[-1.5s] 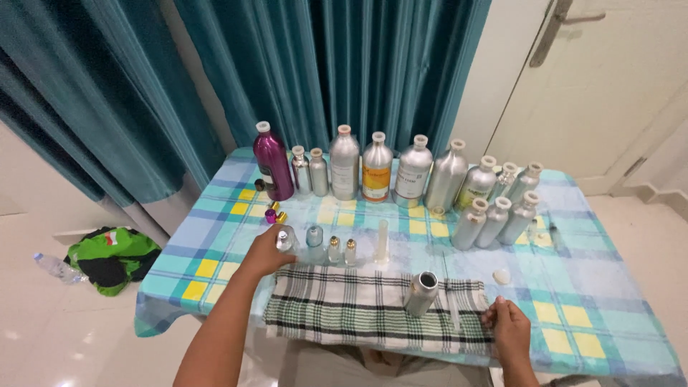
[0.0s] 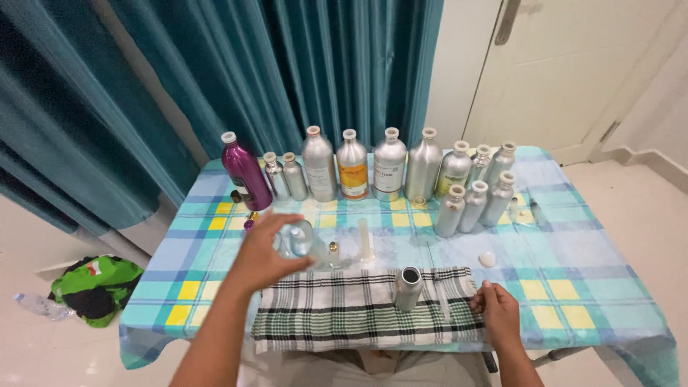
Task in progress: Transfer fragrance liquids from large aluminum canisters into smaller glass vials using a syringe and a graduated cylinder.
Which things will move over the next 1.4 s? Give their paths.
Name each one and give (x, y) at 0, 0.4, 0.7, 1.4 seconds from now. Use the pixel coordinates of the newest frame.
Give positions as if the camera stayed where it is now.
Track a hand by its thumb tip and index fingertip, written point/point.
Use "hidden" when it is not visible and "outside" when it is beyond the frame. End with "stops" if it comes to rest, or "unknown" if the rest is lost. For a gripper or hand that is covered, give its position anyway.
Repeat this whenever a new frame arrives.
pale blue glass perfume bottle: (299, 239) (353, 291) (357, 295) (344, 305)
left hand: (311, 262)/(302, 220) (364, 309)/(355, 271) (368, 312)/(358, 280) (365, 318)/(356, 290)
right hand: (486, 281)/(478, 300) (484, 281)/(477, 301) (486, 280)/(478, 299) (362, 296)/(371, 301)

